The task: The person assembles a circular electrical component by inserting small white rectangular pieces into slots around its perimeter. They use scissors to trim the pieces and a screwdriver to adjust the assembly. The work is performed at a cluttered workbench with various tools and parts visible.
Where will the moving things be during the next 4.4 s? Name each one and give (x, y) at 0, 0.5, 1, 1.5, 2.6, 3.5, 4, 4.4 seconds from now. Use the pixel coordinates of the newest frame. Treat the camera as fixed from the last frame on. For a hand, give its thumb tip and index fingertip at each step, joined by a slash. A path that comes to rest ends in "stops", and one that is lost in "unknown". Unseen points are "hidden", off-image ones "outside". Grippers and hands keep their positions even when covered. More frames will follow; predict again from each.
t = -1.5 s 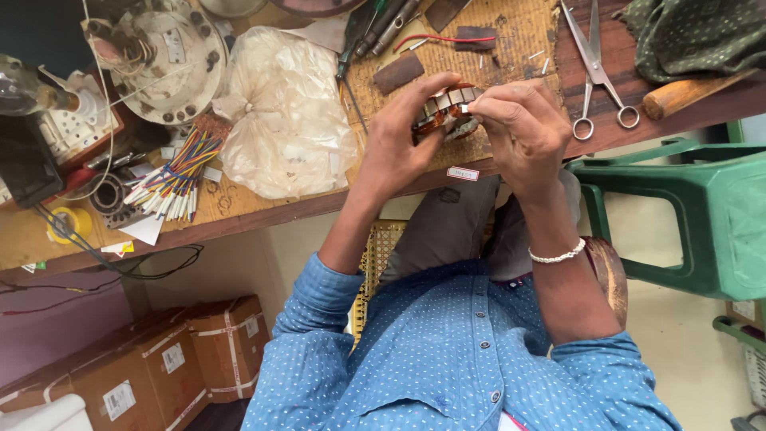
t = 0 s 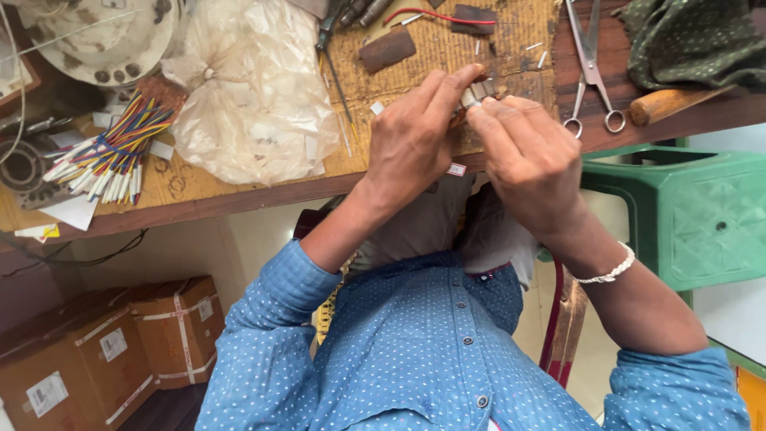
round stator with copper windings: (469, 101) (469, 109) (459, 115) (462, 132) (464, 138) (457, 134) stops
small white insulation piece: (468, 101) (466, 122) (454, 127) (454, 147) (460, 148) (447, 143) (458, 132) (450, 137)
left hand: (453, 117)/(474, 65) (438, 125)/(476, 71) (460, 142)/(471, 87) (472, 161)/(463, 97) (470, 164)/(472, 118) (462, 153)/(444, 107) (459, 144)/(445, 114) (443, 147)/(420, 84)
right hand: (495, 129)/(478, 106) (488, 135)/(479, 117) (470, 138)/(471, 125) (469, 149)/(484, 105) (484, 150)/(492, 109) (481, 143)/(491, 99) (483, 133)/(496, 92) (486, 147)/(495, 97)

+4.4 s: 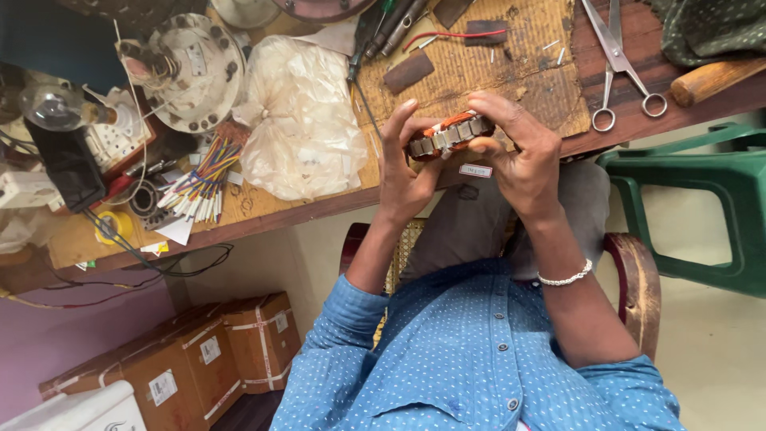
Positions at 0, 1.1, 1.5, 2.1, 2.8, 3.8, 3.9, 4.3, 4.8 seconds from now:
steel scissors: (616, 59) (616, 59) (622, 69) (617, 92) (586, 170) (467, 192) (465, 189) stops
small white insulation piece: hidden hidden hidden (297, 167) (489, 181) (450, 155) (449, 156) (448, 158) (443, 158)
left hand: (446, 153)/(411, 99) (335, 156)/(327, 143) (325, 161)/(316, 151) (292, 175)/(287, 147) (493, 187)/(495, 157) (440, 153)/(443, 142) stops
right hand: (468, 148)/(478, 103) (640, 122)/(640, 110) (637, 136)/(659, 131) (636, 139)/(633, 141) (498, 186)/(523, 170) (478, 280)/(455, 227) (477, 275)/(454, 225) (480, 276)/(455, 225) (477, 269)/(458, 228)

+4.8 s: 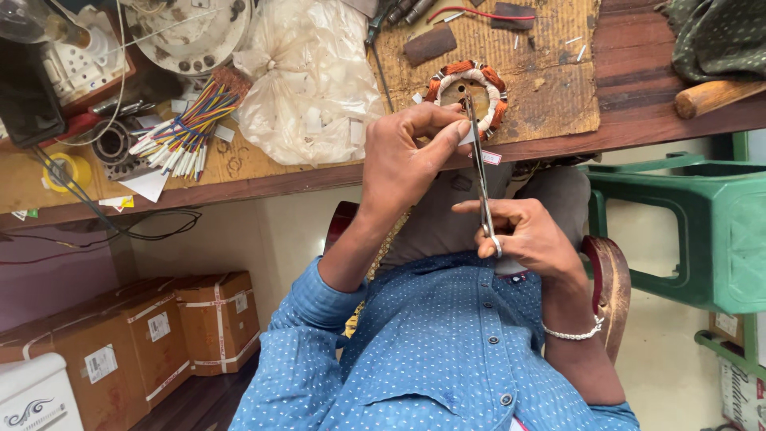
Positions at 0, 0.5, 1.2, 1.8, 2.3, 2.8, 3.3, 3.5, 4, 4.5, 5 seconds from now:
steel scissors: (480, 168) (651, 76) stops
small white insulation piece: (467, 134) (461, 153) (494, 218) (478, 233) (479, 218) (486, 209) (483, 217) (481, 218) (474, 196) (483, 144) (489, 165)
left hand: (461, 124)/(464, 118) (447, 157)/(451, 150) (480, 224)/(479, 221) (470, 237)/(475, 233) (474, 222)/(470, 211) (485, 208)/(484, 197) (475, 220)/(476, 210) (469, 222)/(471, 214) (471, 198)/(468, 195) (483, 154)/(485, 135) (487, 166)/(490, 154)
right hand: (477, 255)/(459, 212) (617, 141)/(657, 125) (493, 226)/(494, 206) (499, 252)/(491, 229) (484, 222)/(482, 209) (496, 210)/(495, 197) (484, 215)/(492, 210) (484, 220)/(496, 214) (477, 195)/(482, 191) (491, 149)/(497, 139) (501, 160)/(499, 159)

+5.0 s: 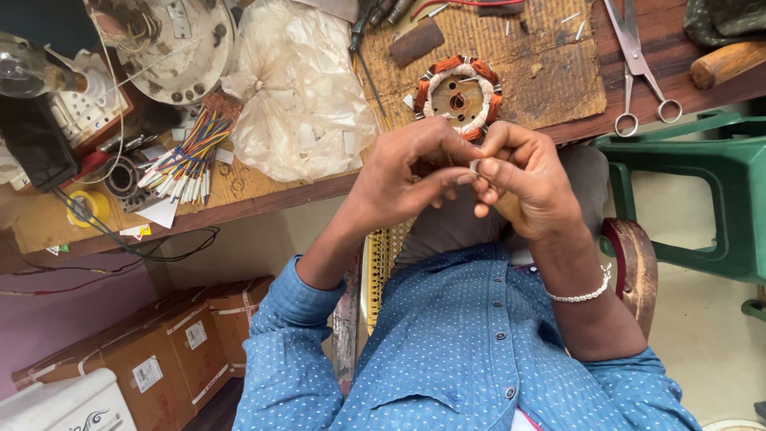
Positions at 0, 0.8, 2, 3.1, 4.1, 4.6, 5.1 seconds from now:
round stator with copper windings: (458, 97) (463, 101) (443, 83) (454, 102) (454, 96) (449, 97) (445, 95)
small white insulation piece: (475, 166) (575, 86) (475, 118) (480, 96) (468, 99) (456, 99) (457, 98)
left hand: (469, 171)/(470, 158) (442, 162)/(504, 82) (421, 105)/(374, 20) (447, 116)/(443, 81) (440, 115)/(462, 58) stops
right hand: (487, 161)/(486, 160) (585, 85)/(588, 87) (479, 112)/(489, 105) (482, 92)/(496, 84) (474, 94)/(482, 85) (471, 102)/(462, 98) (475, 118)/(453, 94)

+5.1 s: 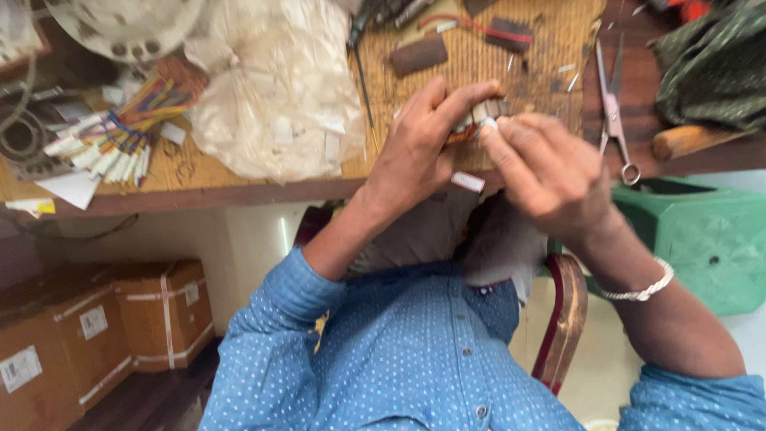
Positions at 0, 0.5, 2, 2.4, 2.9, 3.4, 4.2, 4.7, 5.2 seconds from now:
round stator with copper windings: (474, 117) (480, 114) (479, 116) (479, 120) (484, 122) (485, 119) (480, 139) (481, 145) (483, 145)
small white insulation piece: (488, 123) (495, 118) (486, 124) (484, 131) (489, 136) (487, 135) (477, 157) stops
left hand: (458, 130)/(490, 82) (460, 130)/(498, 80) (475, 135)/(497, 83) (465, 136)/(495, 84) (469, 144)/(494, 94) (463, 141)/(489, 93) (484, 183)/(486, 110) (489, 175)/(488, 124) (488, 174)/(483, 127)
right hand: (501, 147)/(487, 119) (518, 158)/(502, 122) (506, 152)/(493, 127) (504, 142)/(498, 128) (481, 144)/(503, 128) (488, 139)/(501, 134) (489, 163)/(503, 107) (487, 167)/(504, 113) (486, 170)/(501, 119)

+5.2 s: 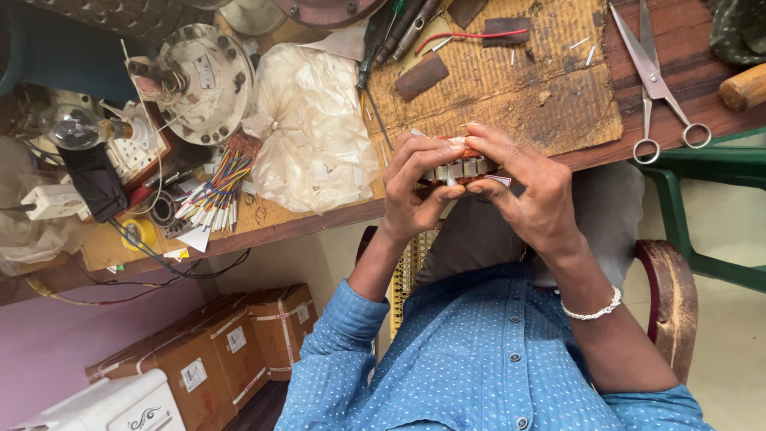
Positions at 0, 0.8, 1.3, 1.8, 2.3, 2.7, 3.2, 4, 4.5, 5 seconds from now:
round stator with copper windings: (460, 165) (459, 162) (461, 165) (465, 162) (459, 156) (453, 152) (451, 139) (454, 130) (442, 131) (454, 123)
small white insulation piece: (451, 180) (452, 173) (453, 173) (455, 168) (454, 154) hidden hidden hidden hidden hidden
left hand: (467, 192)/(457, 149) (465, 185)/(458, 142) (462, 185)/(459, 143) (467, 177)/(465, 140) (462, 185)/(420, 120) (442, 172)/(394, 116) (445, 165)/(428, 99) (446, 152)/(451, 103) (440, 142)/(436, 102) (457, 132)/(427, 73)
right hand: (466, 188)/(473, 138) (468, 182)/(476, 132) (468, 185)/(477, 136) (469, 182)/(479, 131) (477, 172)/(479, 122) (482, 168)/(479, 118) (484, 147)/(487, 96) (478, 160)/(472, 143) (459, 129)/(455, 136) (664, 141)/(646, 128)

